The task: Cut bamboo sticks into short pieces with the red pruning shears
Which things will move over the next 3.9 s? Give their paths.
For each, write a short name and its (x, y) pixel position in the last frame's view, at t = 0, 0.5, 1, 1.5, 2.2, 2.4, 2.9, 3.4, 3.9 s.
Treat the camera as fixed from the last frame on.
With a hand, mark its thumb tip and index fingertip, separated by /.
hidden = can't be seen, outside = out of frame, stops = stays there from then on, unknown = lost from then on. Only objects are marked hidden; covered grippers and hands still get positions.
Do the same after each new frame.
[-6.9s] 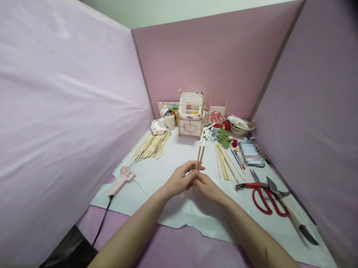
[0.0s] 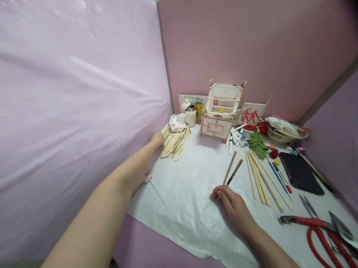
bundle of bamboo sticks: (229, 174) (230, 174) (230, 174) (239, 172) (234, 188) (228, 174) (228, 174) (227, 174) (236, 173)
bamboo stick: hidden hidden hidden (191, 166) (235, 178) hidden hidden hidden hidden
right hand: (219, 191)/(214, 195) (219, 190)/(214, 194) (219, 190)/(215, 194) (228, 185)/(222, 183) (223, 193)/(216, 196) (224, 191)/(217, 190) (221, 190)/(216, 190) (222, 190)/(217, 190) (226, 188)/(219, 186)

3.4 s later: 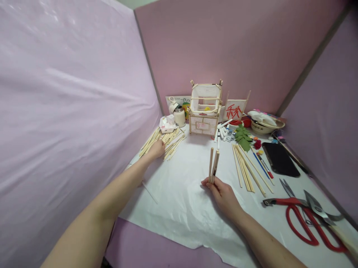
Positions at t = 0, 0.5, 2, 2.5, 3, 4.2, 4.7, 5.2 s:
bundle of bamboo sticks: (213, 167) (221, 166) (210, 166) (216, 164) (213, 165) (215, 170) (212, 168) (211, 169)
left hand: (164, 147)/(165, 148) (163, 158)/(167, 161) (168, 148)/(168, 148) (208, 172)/(208, 170) (210, 178)/(215, 175) (217, 188)/(223, 182) (165, 147)/(165, 148) unknown

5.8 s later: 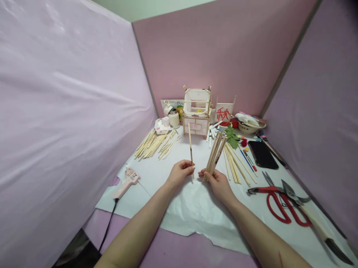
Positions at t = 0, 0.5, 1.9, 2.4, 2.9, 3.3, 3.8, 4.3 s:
bundle of bamboo sticks: (214, 157) (212, 158) (207, 160) (203, 164) (203, 169) (205, 169) (210, 158) (209, 158)
left hand: (197, 167)/(194, 166) (197, 171)/(194, 168) (200, 179)/(204, 175) (212, 168)/(215, 155) (214, 167)/(217, 167) (217, 163)/(220, 169) (215, 178)/(219, 182) (215, 175)/(219, 180)
right hand: (205, 172)/(202, 172) (203, 173)/(201, 172) (203, 178)/(199, 179) (202, 179)/(197, 181) (217, 176)/(211, 153) (197, 156)/(188, 148) (203, 144)/(197, 149) (203, 145)/(198, 150)

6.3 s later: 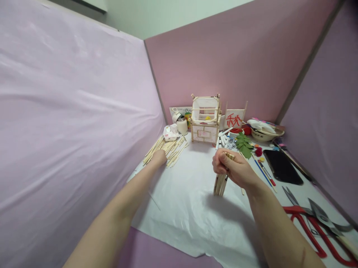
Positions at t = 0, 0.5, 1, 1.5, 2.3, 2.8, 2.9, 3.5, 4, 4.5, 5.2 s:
bamboo stick: hidden hidden hidden hidden hidden (158, 146) (155, 148) (196, 176) (210, 173) (217, 174) hidden
left hand: (170, 153)/(167, 151) (171, 164)/(172, 165) unknown
right hand: (219, 154)/(219, 165) (220, 154)/(219, 165) (220, 155)/(219, 165) (220, 154)/(219, 165) (219, 154)/(219, 165) (219, 153)/(219, 164) (219, 153)/(219, 163) (218, 155)/(216, 165) (221, 152)/(213, 159) (222, 154)/(211, 154) (222, 160)/(215, 163)

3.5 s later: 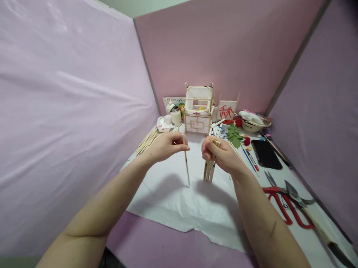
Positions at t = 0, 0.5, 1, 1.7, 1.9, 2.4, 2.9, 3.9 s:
bundle of bamboo sticks: (211, 162) (213, 160) (213, 161) (213, 158) (212, 158) (206, 155) (200, 153) (204, 156)
bamboo stick: (186, 161) (200, 160) (206, 160) hidden hidden hidden hidden hidden
left hand: (191, 148)/(185, 150) (206, 158)/(205, 157) (210, 161)/(211, 162) (218, 177)/(220, 179) (217, 177)/(220, 179) (214, 175)/(216, 176) (206, 170)/(211, 172) (207, 175)/(212, 178)
right hand: (206, 140)/(205, 151) (209, 137)/(203, 145) (210, 140)/(201, 140) (210, 145)/(204, 149) (210, 144)/(203, 148) (208, 164)/(209, 155) (204, 159)/(206, 162) (202, 161)/(201, 162)

